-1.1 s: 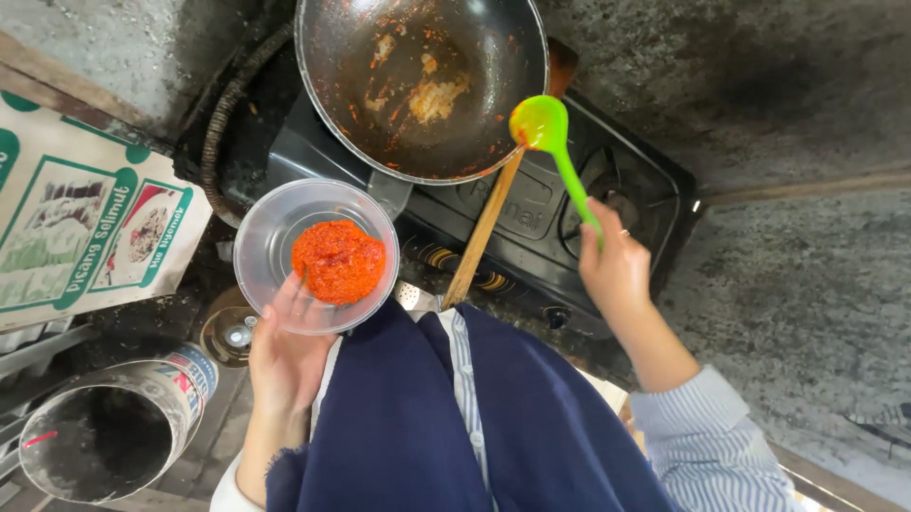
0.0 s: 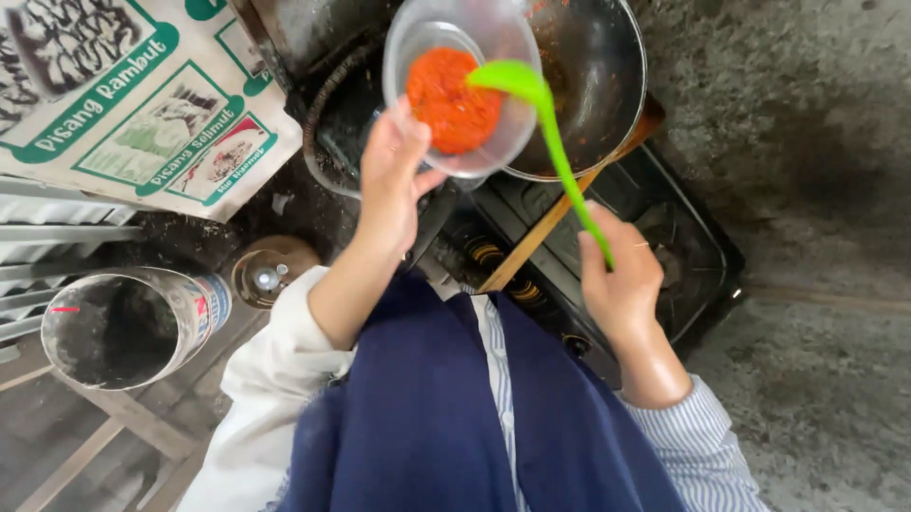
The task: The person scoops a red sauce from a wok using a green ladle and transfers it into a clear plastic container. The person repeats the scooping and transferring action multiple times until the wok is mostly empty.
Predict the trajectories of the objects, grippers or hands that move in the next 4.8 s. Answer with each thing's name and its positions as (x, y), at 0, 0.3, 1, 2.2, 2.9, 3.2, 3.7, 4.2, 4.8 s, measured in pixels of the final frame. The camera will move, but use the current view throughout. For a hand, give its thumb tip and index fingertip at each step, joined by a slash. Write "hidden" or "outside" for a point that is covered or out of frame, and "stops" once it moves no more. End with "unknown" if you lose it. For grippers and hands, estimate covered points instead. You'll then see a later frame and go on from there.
clear plastic container of red sauce: (461, 85) (355, 88) (327, 157) (381, 156) (355, 136) (428, 130) (436, 125) (375, 136) (335, 158)
green plastic ladle: (552, 138) (561, 153) (508, 186) (514, 187) (497, 160) (487, 155) (491, 153) (582, 97) (521, 86)
left hand: (422, 126)/(412, 95) (323, 142)/(323, 115) (288, 204)/(301, 180) (362, 179)/(348, 169) (340, 179)/(324, 155) (392, 182)/(386, 147) (397, 172)/(396, 137) (339, 176)/(340, 158) (298, 190)/(307, 181)
right hand: (588, 235)/(591, 208) (595, 238)/(598, 210) (536, 251)/(536, 230) (543, 252)/(542, 230) (539, 233)/(537, 204) (539, 237)/(535, 212) (539, 241)/(533, 215) (604, 142)/(606, 121) (545, 141)/(546, 126)

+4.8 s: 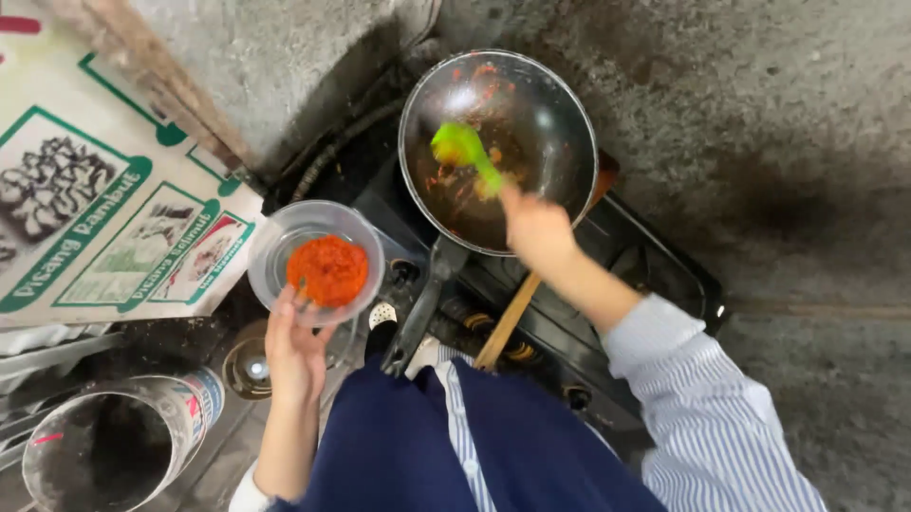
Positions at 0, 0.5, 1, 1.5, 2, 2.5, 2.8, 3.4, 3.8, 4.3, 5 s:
clear plastic container of red sauce: (316, 263) (309, 258) (302, 262) (302, 270) (324, 269) (324, 259) (340, 252) (341, 223) (400, 215) (390, 263) outside
green plastic ladle: (483, 165) (489, 136) (514, 110) (479, 149) (509, 104) (478, 157) (519, 137) (486, 229) (470, 233) (465, 272) outside
left hand: (285, 304)/(292, 288) (282, 301)/(287, 283) (274, 306)/(280, 285) (275, 314)/(280, 293) (295, 308)/(300, 288) (297, 296)/(303, 277) (314, 285)/(314, 271) (322, 258)/(314, 239) (370, 274)/(357, 227) (359, 327)/(352, 273) outside
right hand: (513, 211)/(512, 198) (514, 186)/(506, 161) (539, 160)/(532, 130) (519, 185)/(512, 170) (533, 152)/(528, 134) (521, 181)/(509, 171) (550, 170)/(549, 157) (540, 280)/(529, 257) (546, 305)/(529, 281) (549, 345)/(530, 320) (366, 359)/(332, 412)

